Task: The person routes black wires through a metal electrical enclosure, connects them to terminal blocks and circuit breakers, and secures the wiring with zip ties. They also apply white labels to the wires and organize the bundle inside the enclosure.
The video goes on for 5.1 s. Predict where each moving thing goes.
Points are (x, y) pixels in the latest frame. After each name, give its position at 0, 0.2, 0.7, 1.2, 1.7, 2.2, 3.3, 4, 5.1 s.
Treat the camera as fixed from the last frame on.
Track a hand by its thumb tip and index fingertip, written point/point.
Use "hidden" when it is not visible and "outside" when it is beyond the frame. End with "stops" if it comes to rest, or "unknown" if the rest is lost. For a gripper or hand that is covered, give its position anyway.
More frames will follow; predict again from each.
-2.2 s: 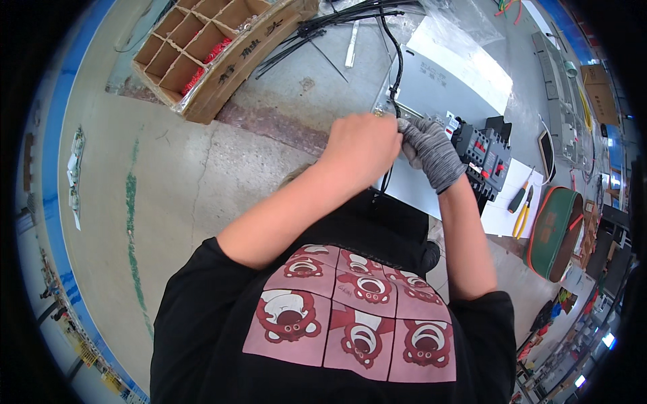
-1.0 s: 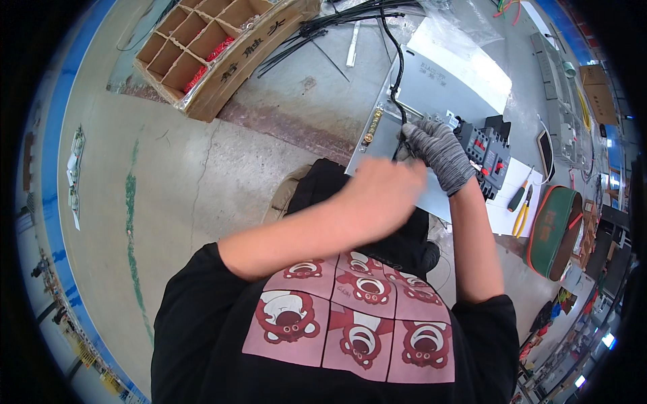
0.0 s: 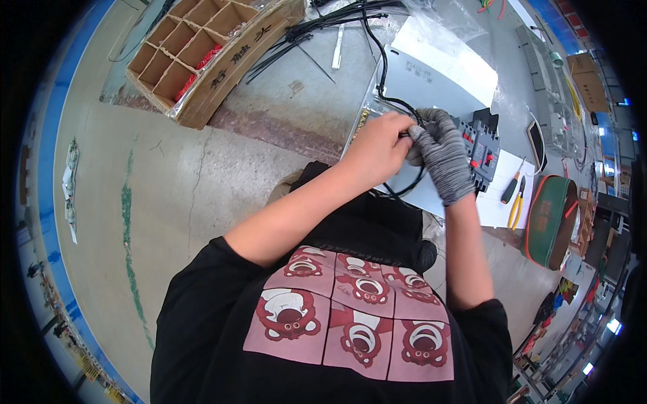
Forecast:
black wire bundle: (409, 109) (403, 99) (415, 110) (411, 111) (423, 107) (430, 103) (431, 98) (429, 99) (424, 118)
left hand: (408, 133)/(411, 129) (387, 106)/(391, 100) (390, 107)/(399, 105) (383, 106)/(397, 104) (400, 112)/(406, 106) (422, 104)/(422, 101) (424, 100)/(425, 97) (419, 107)/(420, 104) (400, 112)/(415, 111)
right hand: (417, 127)/(417, 119) (444, 109)/(439, 103) (441, 109)/(434, 108) (436, 110)/(435, 111) (446, 106)/(442, 102) (446, 106)/(436, 94) (452, 94)/(451, 85) (479, 102)/(460, 76) (437, 120)/(427, 110)

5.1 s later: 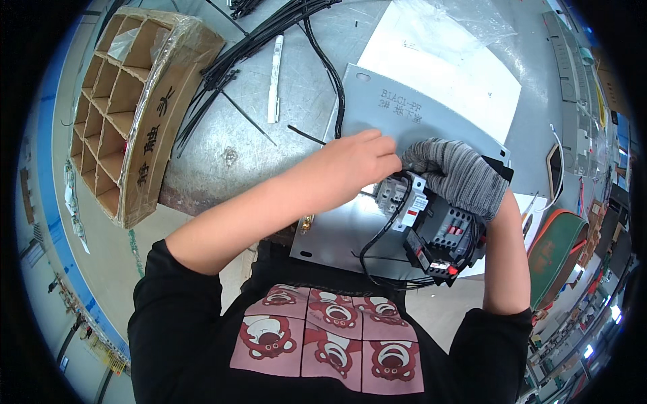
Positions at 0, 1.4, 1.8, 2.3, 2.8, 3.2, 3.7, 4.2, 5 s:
black wire bundle: (403, 175) (365, 165) (368, 153) (362, 151) (345, 137) (352, 122) (354, 131) (359, 128) (364, 131)
left hand: (369, 172)/(391, 169) (339, 166)/(350, 156) (349, 154)/(351, 141) (343, 151)/(345, 138) (347, 112)/(342, 115) (359, 103)/(352, 101) (353, 113)/(357, 101) (345, 126)/(366, 98) (360, 141)/(375, 107)
right hand: (423, 173)/(411, 157) (425, 174)/(412, 161) (431, 173)/(414, 159) (433, 175)/(413, 158) (360, 154)/(367, 142) (361, 135)/(366, 130) (363, 145)/(373, 134) (366, 133)/(370, 126) (375, 141)/(379, 124)

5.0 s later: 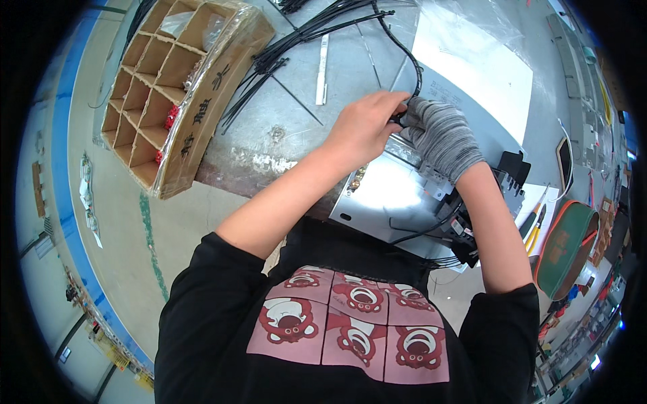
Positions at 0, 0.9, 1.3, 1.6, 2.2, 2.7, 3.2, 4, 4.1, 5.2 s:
black wire bundle: (400, 115) (417, 135) (401, 121) (399, 117) (417, 76) (413, 76) (413, 54) outside outside hidden
left hand: (395, 126)/(408, 96) (383, 125)/(404, 128) (392, 128)/(403, 111) (388, 127)/(394, 105) (393, 128)/(398, 110) (393, 130)/(397, 111) (401, 78)/(403, 59) unknown
right hand: (407, 128)/(410, 114) (444, 144)/(439, 139) (443, 143)/(439, 142) (444, 144)/(438, 143) (407, 38)/(405, 42) (407, 16)/(405, 19) (505, 73)/(497, 68) unknown

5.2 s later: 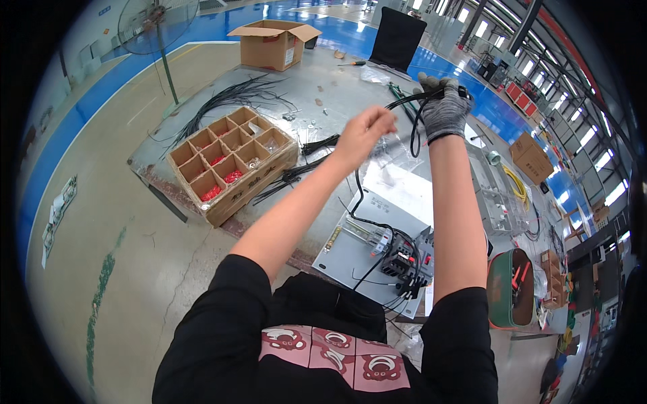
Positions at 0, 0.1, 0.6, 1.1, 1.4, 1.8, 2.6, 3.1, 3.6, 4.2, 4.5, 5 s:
black wire bundle: (396, 103) (419, 161) (360, 128) (353, 163) (334, 156) (340, 145) (341, 156) (343, 152) (340, 151) (346, 159) (339, 160) (337, 157)
left hand: (390, 116)/(395, 122) (401, 145)/(409, 147) (342, 107)/(346, 105) (340, 158)/(347, 178) (325, 137)/(335, 158) (345, 153)/(344, 150) (346, 157)/(343, 153) (355, 145)/(355, 150) (362, 153)/(350, 156) (346, 168)/(360, 166) (343, 166)/(347, 163) (337, 161)/(337, 166)
right hand: (454, 78)/(440, 77) (454, 83)/(441, 80) (413, 130)/(418, 126) (373, 154)/(371, 154) (364, 150)/(380, 144) (331, 168)/(331, 158) (332, 171)/(334, 167) (347, 170)/(338, 172) (346, 169)/(337, 174) (347, 171)/(341, 179) (340, 173)/(335, 170) (340, 170)/(336, 168)

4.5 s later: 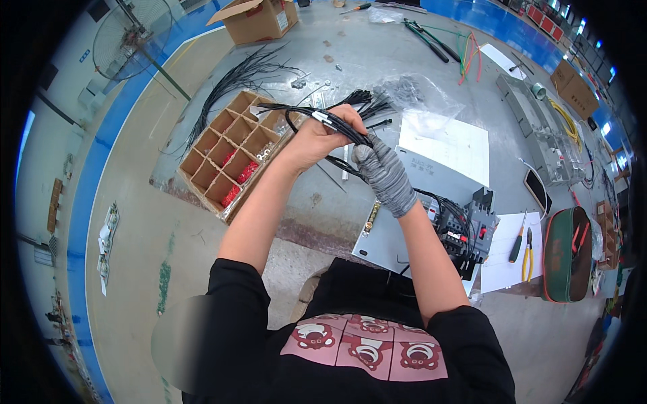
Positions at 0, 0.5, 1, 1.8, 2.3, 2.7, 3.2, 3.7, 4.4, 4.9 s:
black wire bundle: (351, 132) (348, 129) (349, 129) (352, 126) (354, 122) (353, 124) (347, 111) (355, 124) (352, 129) (360, 136)
left hand: (356, 140)/(361, 135) (350, 133)/(351, 139) (358, 138)/(358, 133) (350, 139)/(345, 145) (353, 134)/(349, 129) (344, 121)/(343, 141) (357, 115)/(359, 143) (357, 137)/(355, 132) (353, 138)/(367, 113) (369, 146)/(373, 138)
right hand: (356, 149)/(351, 143) (354, 144)/(351, 141) (356, 147)/(354, 140) (357, 143)/(359, 135) (360, 138)/(360, 127) (356, 141)/(356, 127) (358, 142)/(360, 131) (358, 138)/(357, 131) (359, 145)/(354, 153) (371, 153)/(366, 164)

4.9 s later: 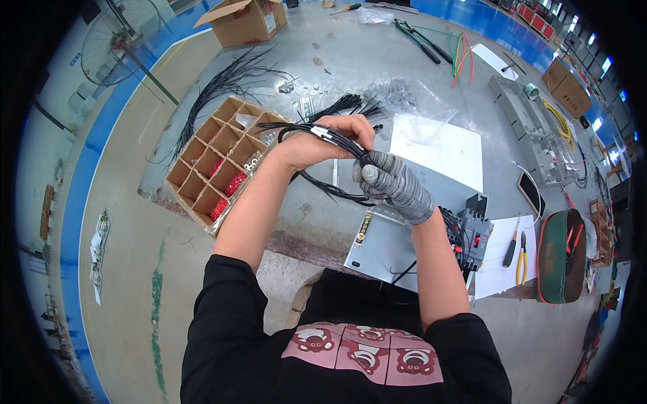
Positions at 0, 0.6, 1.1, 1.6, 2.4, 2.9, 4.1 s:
black wire bundle: (351, 147) (344, 151) (344, 141) (343, 141) (352, 154) (341, 151) (334, 148)
left hand: (361, 159)/(364, 150) (353, 139)/(338, 158) (343, 153)/(342, 158) (338, 138)/(329, 172) (360, 164)/(378, 150) (339, 152)/(342, 165) (353, 153)/(355, 125)
right hand: (363, 167)/(357, 177) (352, 169)/(350, 159) (350, 159)/(356, 141) (350, 162)/(348, 141) (370, 157)/(359, 154) (360, 158)/(360, 154) (350, 139)/(356, 147)

